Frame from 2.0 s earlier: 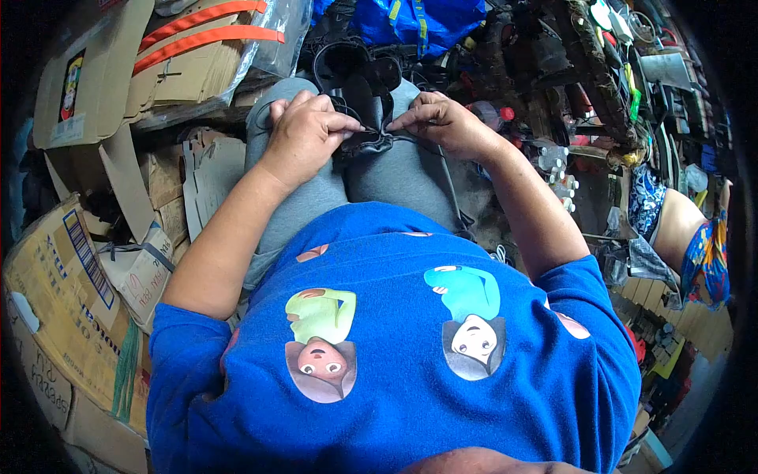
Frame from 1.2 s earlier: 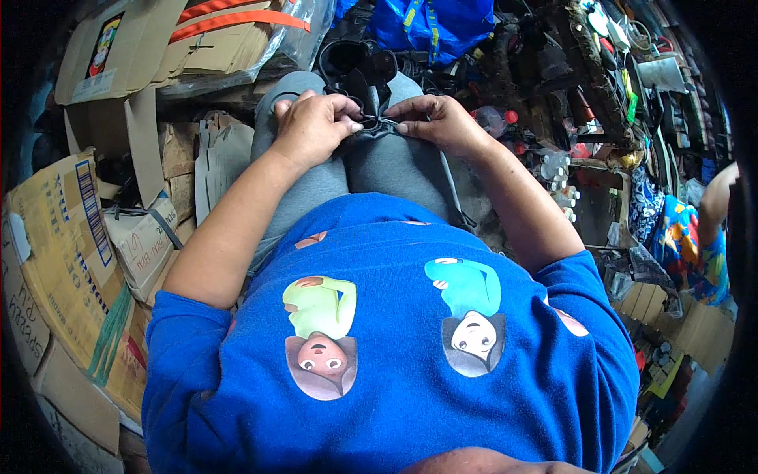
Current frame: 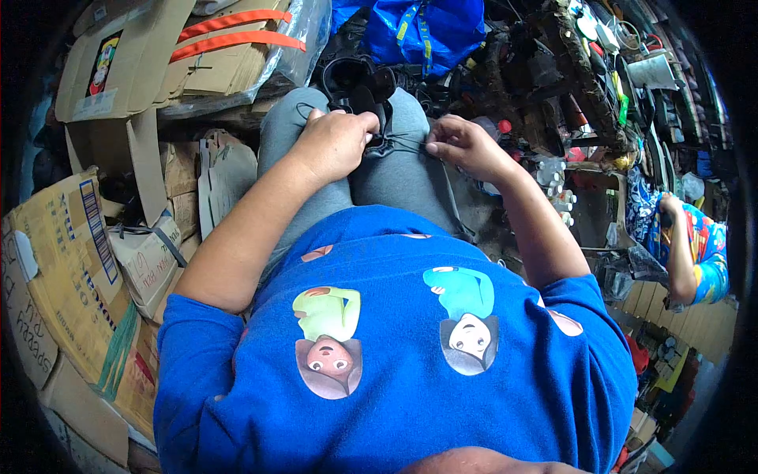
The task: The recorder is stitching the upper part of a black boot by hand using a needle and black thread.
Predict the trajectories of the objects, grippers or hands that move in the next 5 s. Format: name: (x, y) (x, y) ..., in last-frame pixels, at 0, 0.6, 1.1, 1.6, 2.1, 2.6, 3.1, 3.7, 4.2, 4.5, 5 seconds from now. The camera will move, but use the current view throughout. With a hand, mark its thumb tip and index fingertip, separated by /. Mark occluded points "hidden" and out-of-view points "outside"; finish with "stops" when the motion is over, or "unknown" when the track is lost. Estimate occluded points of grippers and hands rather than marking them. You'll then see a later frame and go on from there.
black thread: (405, 142) (308, 108) (407, 132) (413, 133) (427, 148) (423, 154) (433, 155) (449, 190) (426, 154) (411, 132) (406, 133)
sewing needle: hidden hidden hidden hidden (393, 112) (393, 121) (393, 129) (390, 141) hidden hidden hidden
left hand: (365, 138)/(370, 132) (356, 143)/(366, 141) (234, 151)/(233, 152) (204, 186)/(202, 177) (374, 126)/(377, 96) (380, 135)/(378, 124) (375, 136)/(376, 128) (370, 144)/(387, 136) (368, 135)/(380, 120) (350, 152)/(354, 124) (289, 74)/(297, 106)
right hand: (427, 151)/(432, 143) (403, 140)/(400, 134) (462, 92)/(459, 97) (495, 146)/(490, 139) (407, 108)/(401, 103) (525, 181)/(523, 179) (411, 125)/(404, 119) (411, 147)/(398, 139) (397, 142)/(389, 140) (439, 122)/(434, 128) (440, 145)/(454, 146)

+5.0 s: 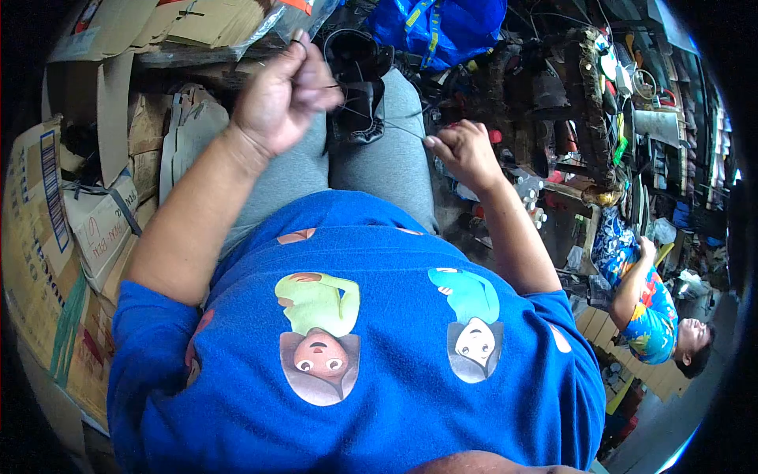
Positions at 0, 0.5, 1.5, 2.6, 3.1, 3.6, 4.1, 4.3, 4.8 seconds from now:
black thread: (403, 126) (407, 115) (276, 72) (425, 199) (432, 198) (432, 180) (402, 129) (405, 130) (351, 116)
sewing needle: hidden hidden hidden (390, 137) (389, 132) (391, 125) (364, 119) (352, 117) (319, 113)
left hand: (295, 35)/(295, 72) (192, 118)/(195, 97) (380, 114)/(385, 94) (375, 121)/(385, 116) (381, 118)/(390, 116) (370, 120)/(388, 112) (278, 119)/(275, 104) (205, 100)/(216, 87) (298, 108)/(309, 98)
right hand: (432, 144)/(444, 148) (501, 117)/(488, 107) (387, 148)/(401, 143) (417, 147)/(408, 136) (411, 147)/(403, 135) (409, 133)/(399, 124) (458, 178)/(461, 169) (472, 148)/(475, 135) (407, 134)/(394, 121)

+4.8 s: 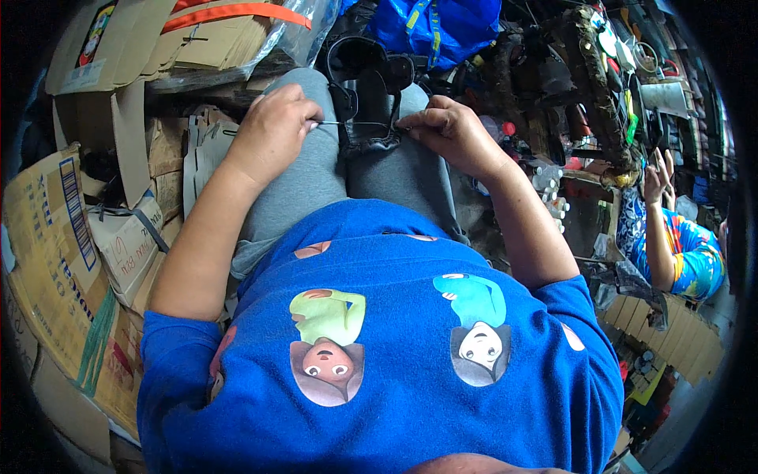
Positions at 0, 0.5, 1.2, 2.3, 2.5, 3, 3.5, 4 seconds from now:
black thread: (361, 123) (354, 119) (306, 122) (264, 111) (265, 109) (264, 124) (269, 114) (443, 168)
sewing needle: (329, 123) hidden hidden (375, 129) (378, 130) hidden hidden hidden
left hand: (308, 120)/(317, 110) (304, 136)/(316, 125) (259, 118)/(259, 113) (346, 132)/(365, 124) (350, 133)/(366, 125) (359, 136)/(369, 126) (377, 133)/(374, 123) (360, 126)/(357, 121)
right hand: (417, 134)/(403, 123) (419, 150)/(397, 134) (418, 148)/(396, 134) (418, 134)/(398, 126) (419, 134)/(398, 126) (416, 142)/(398, 126) (397, 129)/(393, 122) (411, 127)/(413, 118)

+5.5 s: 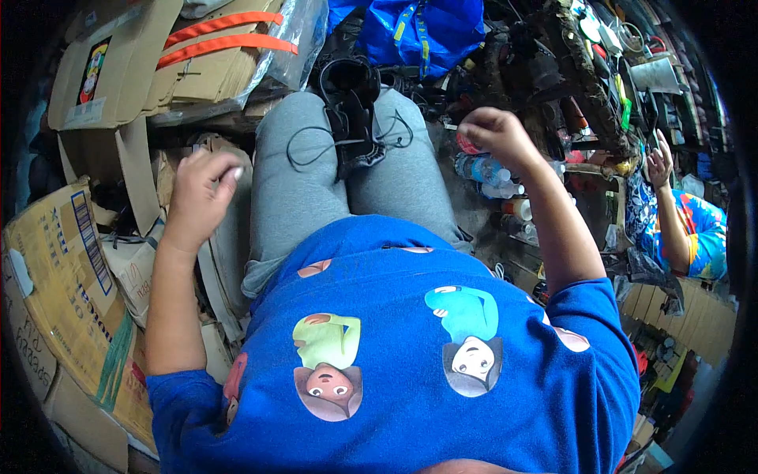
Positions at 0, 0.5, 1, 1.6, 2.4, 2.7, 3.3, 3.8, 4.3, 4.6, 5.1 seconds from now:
black boot upper: (353, 114) (353, 114) (354, 117) (356, 111) (354, 111) (354, 111) (355, 107) (348, 119) (337, 129) (337, 129) (337, 123)
black thread: (355, 141) (353, 144) (421, 146) (438, 171) (439, 176) (439, 175) (435, 182) (431, 189) (386, 146) (387, 149) (401, 148)
sewing needle: hidden hidden (394, 124) (385, 133) (389, 139) hidden hidden hidden hidden hidden hidden
left hand: (232, 173)/(237, 166) (249, 190)/(248, 182) (361, 133)/(367, 102) (371, 138)/(370, 128) (374, 142)/(372, 134) (374, 141)/(374, 133) (363, 151)/(382, 141) (348, 125)/(355, 95) (276, 109)/(279, 142) (234, 109)/(235, 152) (361, 179)/(354, 160)
right hand: (459, 131)/(461, 131) (447, 156)/(446, 149) (412, 126)/(405, 119) (398, 135)/(391, 130) (408, 136)/(397, 132) (402, 141)/(392, 137) (405, 155)/(393, 152) (389, 152)/(389, 142) (433, 143)/(447, 144) (446, 160)/(452, 160) (480, 134)/(456, 130)

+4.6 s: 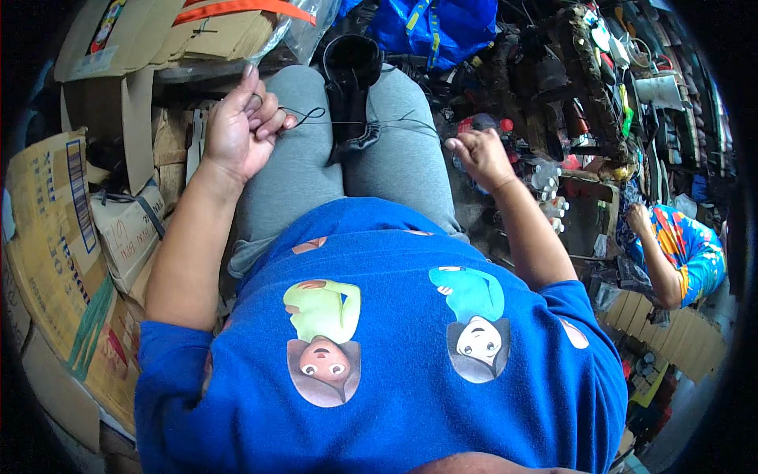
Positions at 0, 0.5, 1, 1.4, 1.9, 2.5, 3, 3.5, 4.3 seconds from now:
black boot upper: (351, 95) (352, 90) (290, 84) (272, 81) (275, 64) (282, 56) (285, 54) (289, 54) (293, 62)
black thread: (397, 123) (410, 125) (355, 90) (270, 35) hidden hidden hidden hidden hidden
bunch of black boot uppers: hidden hidden (363, 99) (363, 99) (363, 99) (369, 97) (376, 79) (387, 35) (380, 35)
left hand: (248, 66)/(243, 109) (367, 152)/(362, 132) (292, 95)/(276, 76) (268, 89)/(250, 76) (272, 104)/(255, 91) (260, 112)/(239, 104) (256, 109)/(240, 94) stops
right hand: (450, 146)/(455, 147) (486, 124)/(462, 119) (537, 112)/(530, 104) (536, 86)/(530, 75) (368, 121)/(382, 107) (357, 157)/(375, 133) (387, 115)/(383, 101) (422, 27)/(419, 14) (430, 11)/(429, 3)

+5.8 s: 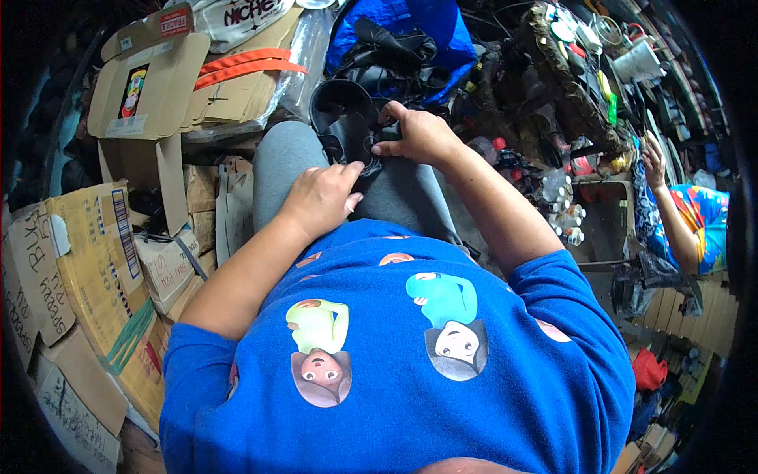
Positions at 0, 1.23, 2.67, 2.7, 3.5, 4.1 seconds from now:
black thread: hidden hidden (436, 204) (436, 204) (434, 197) (435, 187)
left hand: (357, 198)/(358, 169) (378, 143)/(374, 118) (376, 150)/(382, 145) (375, 149)/(382, 144) (377, 146)/(385, 142) (372, 151)/(383, 146)
right hand: (378, 152)/(387, 119) (386, 156)/(396, 153) (410, 162)/(397, 152) (409, 161)/(396, 153) (412, 161)/(401, 153) (408, 157)/(393, 149)

